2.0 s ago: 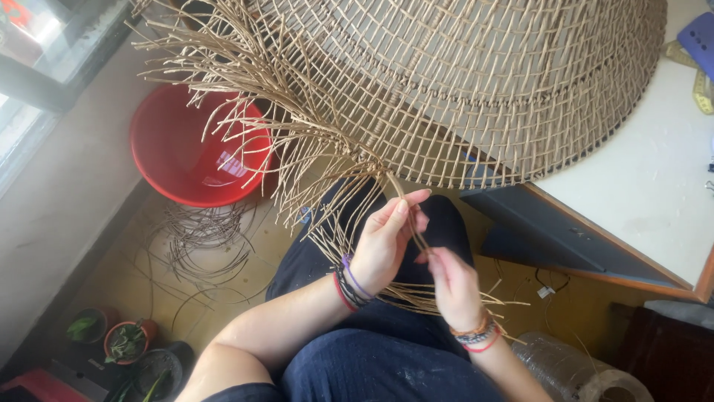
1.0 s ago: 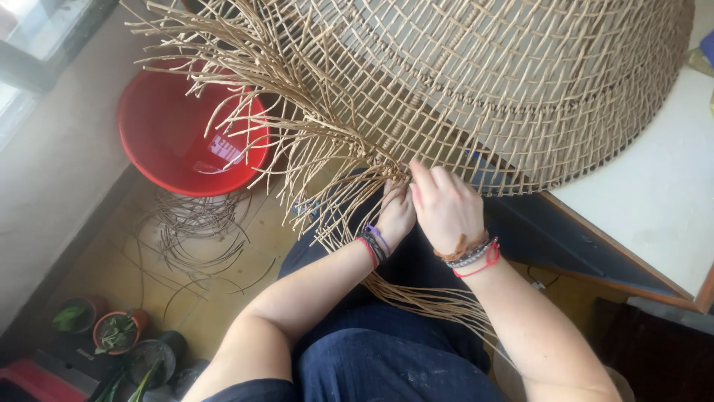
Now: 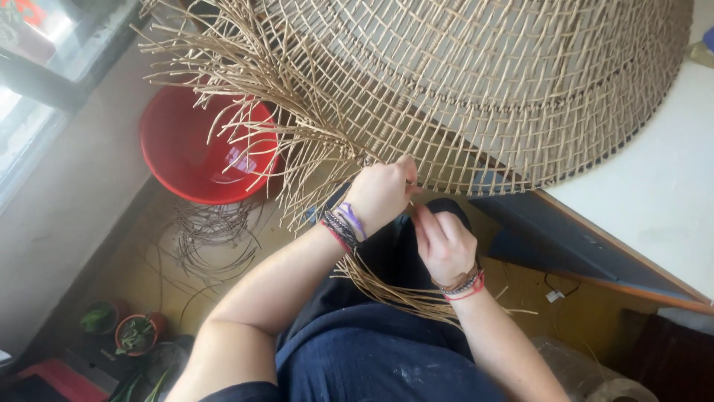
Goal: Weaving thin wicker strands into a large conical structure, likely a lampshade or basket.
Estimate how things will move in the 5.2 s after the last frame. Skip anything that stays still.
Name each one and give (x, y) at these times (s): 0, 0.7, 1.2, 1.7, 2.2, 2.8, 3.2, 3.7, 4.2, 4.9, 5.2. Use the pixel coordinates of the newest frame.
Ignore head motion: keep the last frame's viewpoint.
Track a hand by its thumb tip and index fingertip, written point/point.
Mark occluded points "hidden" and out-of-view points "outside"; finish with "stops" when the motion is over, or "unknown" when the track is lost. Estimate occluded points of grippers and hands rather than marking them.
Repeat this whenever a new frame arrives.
thin wicker strand: (411, 199) (401, 205) (397, 213) (400, 212) (399, 208) (395, 202) (393, 209) (383, 202) (372, 184) (364, 217) (364, 217)
thin wicker strand: hidden hidden hidden hidden hidden hidden hidden hidden hidden (415, 277) (433, 264)
left hand: (416, 190)/(405, 177) (404, 212)/(399, 210) (403, 217)/(395, 223) (404, 221)/(401, 216) (396, 240)/(385, 236) (372, 135)/(376, 159) (378, 150)/(383, 184) (378, 213)/(378, 241) (350, 167)/(342, 201) (393, 270)/(384, 265) (392, 264)/(377, 266)
right hand: (416, 217)/(417, 201) (417, 216)/(406, 222) (409, 224)/(403, 241) (410, 225)/(404, 241) (403, 228)/(395, 241) (403, 227)/(401, 237) (395, 238)/(390, 250) (411, 163)/(411, 132) (404, 148)/(424, 107) (403, 274)/(402, 273) (442, 265)/(438, 263)

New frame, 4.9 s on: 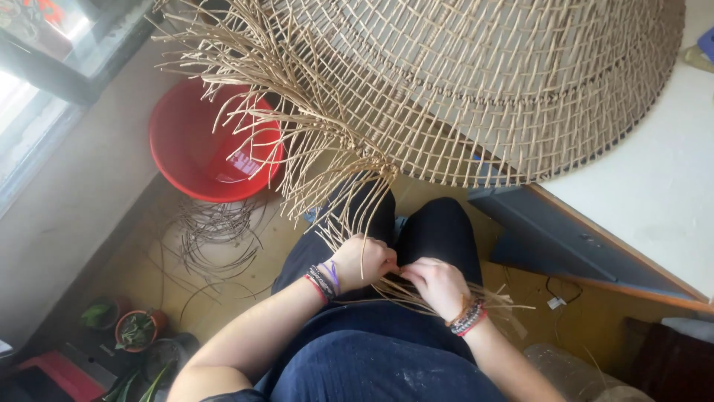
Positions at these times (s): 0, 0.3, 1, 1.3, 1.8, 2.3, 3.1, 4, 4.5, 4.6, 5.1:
thin wicker strand: (418, 278) (437, 265) (507, 247) (480, 267) (432, 230) (445, 229) (423, 188) (390, 217) (412, 206) (415, 203) (413, 198)
left hand: (396, 270)/(387, 265) (395, 264)/(380, 266) (433, 265)/(443, 267) (426, 248)/(438, 225) (426, 213)/(441, 225) (421, 216)/(438, 207) (422, 198)/(405, 172) (386, 228)/(396, 243) (409, 245)/(407, 246) (416, 228)/(415, 230) (416, 188)/(409, 145)
right hand: (406, 275)/(405, 273) (445, 266)/(442, 264) (571, 223)/(568, 222) (522, 228)/(508, 232) (443, 262)/(434, 258) (465, 265)/(458, 266) (428, 188)/(426, 182) (392, 186)/(393, 202) (423, 237)/(408, 220) (421, 239)/(413, 215) (411, 216)/(411, 214)

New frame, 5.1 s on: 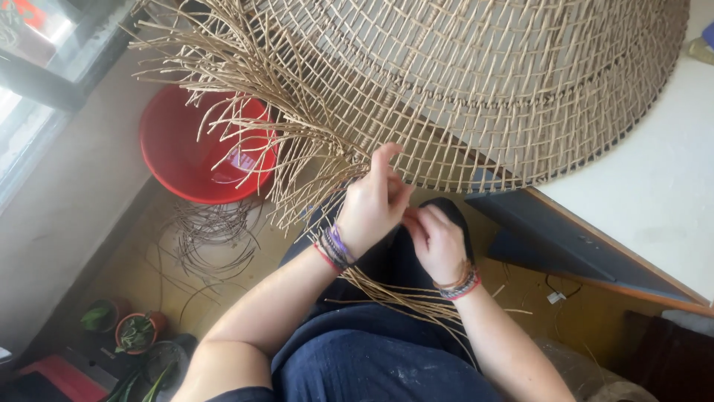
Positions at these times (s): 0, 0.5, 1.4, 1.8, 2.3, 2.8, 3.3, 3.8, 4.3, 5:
thin wicker strand: (404, 201) (399, 202) (388, 205) (388, 207) (381, 197) (401, 225) stops
thin wicker strand: hidden hidden hidden hidden hidden (416, 283) (451, 261) (493, 270) (463, 239) (432, 230)
left hand: (407, 190)/(399, 147) (377, 170)/(383, 190) (394, 225)/(398, 236) (378, 217)/(378, 249) (347, 171)/(368, 193) (414, 275)/(418, 213) (381, 252)/(373, 255) (415, 206)/(429, 218) (455, 233)/(477, 214) (423, 204)/(444, 218)
right hand: (403, 218)/(404, 216) (409, 219)/(410, 222) (382, 257)/(389, 240) (407, 150)/(419, 111) (426, 174)/(431, 150) (401, 276)/(401, 282) (462, 264)/(453, 262) (569, 255)/(560, 256) (478, 252)/(476, 256) (440, 261)/(424, 274)

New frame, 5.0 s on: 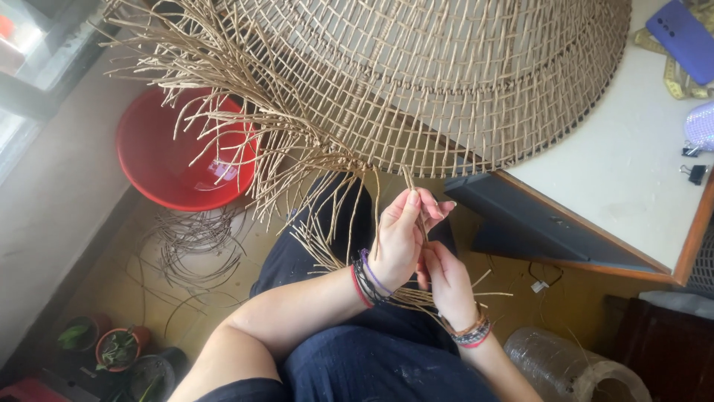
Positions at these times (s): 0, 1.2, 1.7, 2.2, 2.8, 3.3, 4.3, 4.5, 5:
thin wicker strand: (421, 218) (430, 190) (406, 200) (403, 208) (389, 200) (390, 184) (365, 194) (365, 194) (384, 206)
left hand: (411, 192)/(431, 205) (402, 200)/(399, 195) (399, 218)/(406, 237) (402, 195)/(397, 200) (388, 218)/(373, 226) (364, 136)/(370, 164) (343, 204)/(346, 225) (337, 199)/(339, 220) (391, 280)/(399, 212)
right hand: (429, 249)/(415, 263) (447, 199)/(443, 185) (405, 210)/(416, 194) (402, 221)/(415, 227) (401, 207)/(402, 200) (403, 196)/(410, 206) (394, 172)/(409, 133) (394, 175)/(408, 136) (390, 282)/(391, 281)

